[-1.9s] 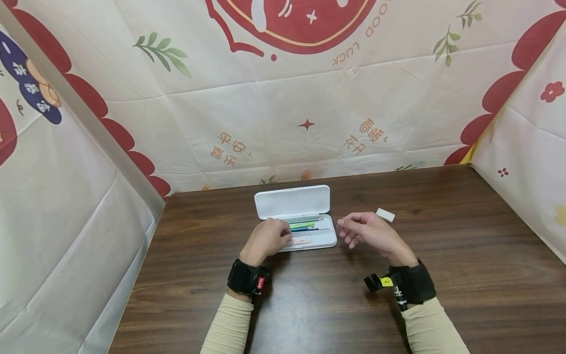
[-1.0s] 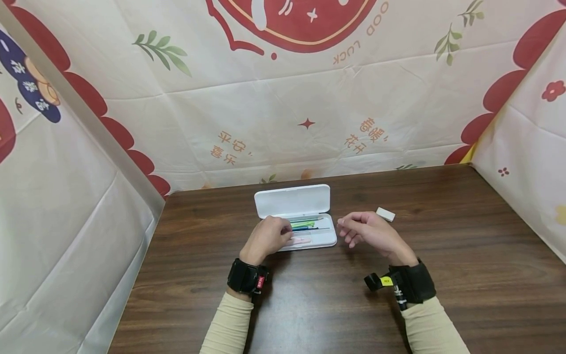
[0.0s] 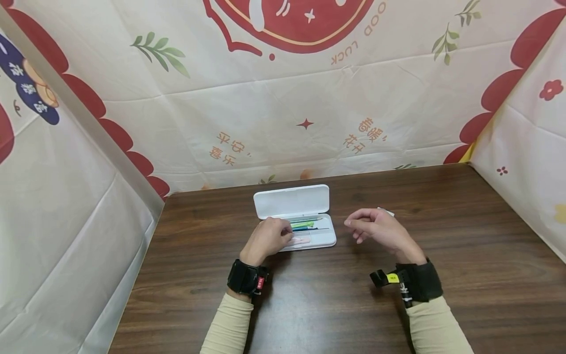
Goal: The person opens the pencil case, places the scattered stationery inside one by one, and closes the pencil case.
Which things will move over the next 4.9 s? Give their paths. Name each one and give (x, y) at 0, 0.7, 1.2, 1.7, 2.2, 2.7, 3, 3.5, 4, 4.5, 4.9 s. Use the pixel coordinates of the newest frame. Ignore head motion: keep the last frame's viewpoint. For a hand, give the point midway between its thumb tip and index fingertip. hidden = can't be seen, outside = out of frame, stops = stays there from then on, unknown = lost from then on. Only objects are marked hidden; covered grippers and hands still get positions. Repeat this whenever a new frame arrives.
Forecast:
right hand: (356, 223) (371, 217) (378, 215) (386, 212) (393, 212) (395, 211) (394, 211) (392, 208) (390, 207) (386, 211) (388, 213)

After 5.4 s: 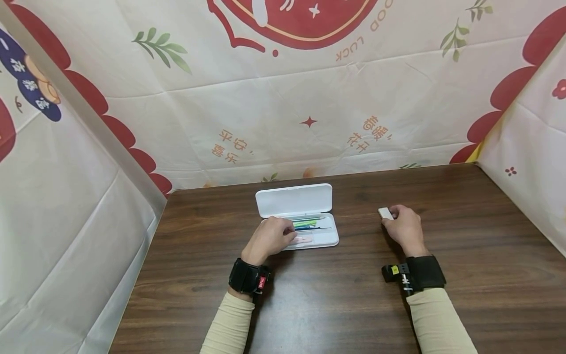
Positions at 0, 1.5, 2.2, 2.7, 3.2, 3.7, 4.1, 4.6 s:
white eraser: (386, 214) (377, 220) (372, 214) (367, 213) (367, 210) (364, 210) (354, 214) (340, 223)
right hand: (396, 215) (389, 224) (384, 216) (380, 215) (379, 214) (377, 214) (367, 217) (353, 226)

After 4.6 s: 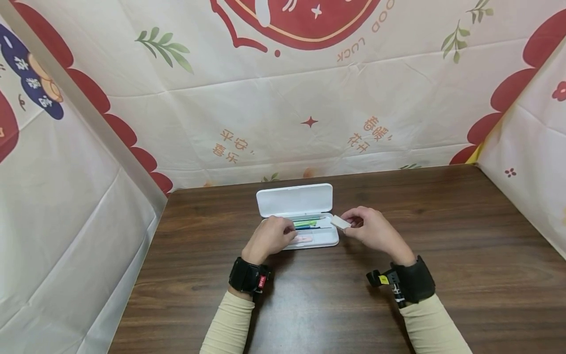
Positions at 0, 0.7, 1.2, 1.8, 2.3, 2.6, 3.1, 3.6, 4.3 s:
white eraser: (341, 223) (333, 228) (329, 233) (328, 235) (327, 236) (326, 237) stops
right hand: (353, 226) (346, 230) (340, 234) (338, 235) stops

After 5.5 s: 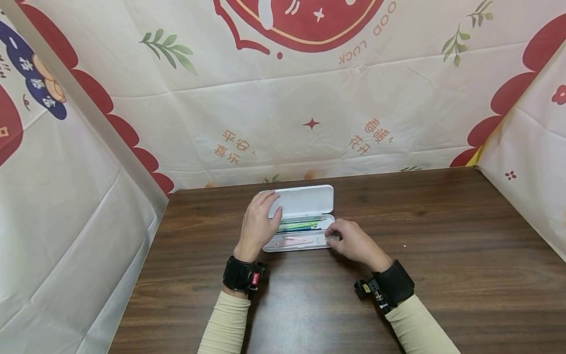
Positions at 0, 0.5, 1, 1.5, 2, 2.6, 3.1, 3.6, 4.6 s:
white plastic pencil case: (298, 219) (298, 219) (298, 219) (298, 221) (299, 225) (300, 230) (301, 232) stops
left hand: (290, 201) (287, 201) (290, 202) (289, 203) (291, 209) (292, 219) (293, 229) (294, 237) (295, 244)

